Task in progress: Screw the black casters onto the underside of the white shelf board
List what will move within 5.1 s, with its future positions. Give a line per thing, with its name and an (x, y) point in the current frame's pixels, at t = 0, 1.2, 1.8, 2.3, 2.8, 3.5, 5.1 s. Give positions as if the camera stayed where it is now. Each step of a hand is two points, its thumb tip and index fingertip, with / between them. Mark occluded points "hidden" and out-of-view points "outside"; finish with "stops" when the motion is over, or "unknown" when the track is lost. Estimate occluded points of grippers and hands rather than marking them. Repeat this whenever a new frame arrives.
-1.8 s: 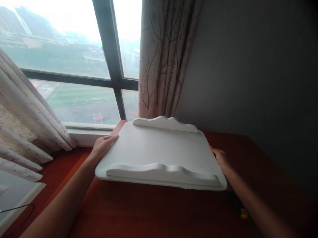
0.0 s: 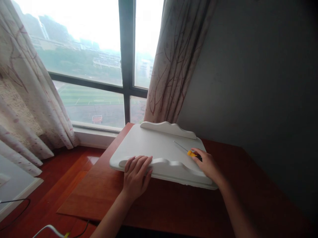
white shelf board with wavy rails: (163, 154) (164, 152) (171, 152) (182, 150) (186, 149) (203, 153) (216, 152)
yellow and black screwdriver: (192, 154) (177, 150) stops
left hand: (148, 169)/(153, 159) (148, 172)/(153, 158) (150, 178)/(148, 159) (169, 179)/(165, 158) (182, 181)/(174, 158) (195, 184)/(190, 160) (214, 182)/(211, 160)
right hand: (195, 157)/(190, 150) (200, 177)/(198, 166) (190, 184)/(195, 169) (200, 179)/(209, 164) (208, 173)/(215, 161) (224, 183)/(234, 170) (246, 174)/(248, 166)

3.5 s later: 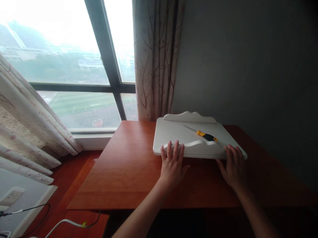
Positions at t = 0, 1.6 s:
white shelf board with wavy rails: (196, 137) (209, 134)
left hand: (190, 165)/(183, 145) (208, 161)/(203, 142)
right hand: (217, 160)/(225, 147) (237, 149)/(239, 141)

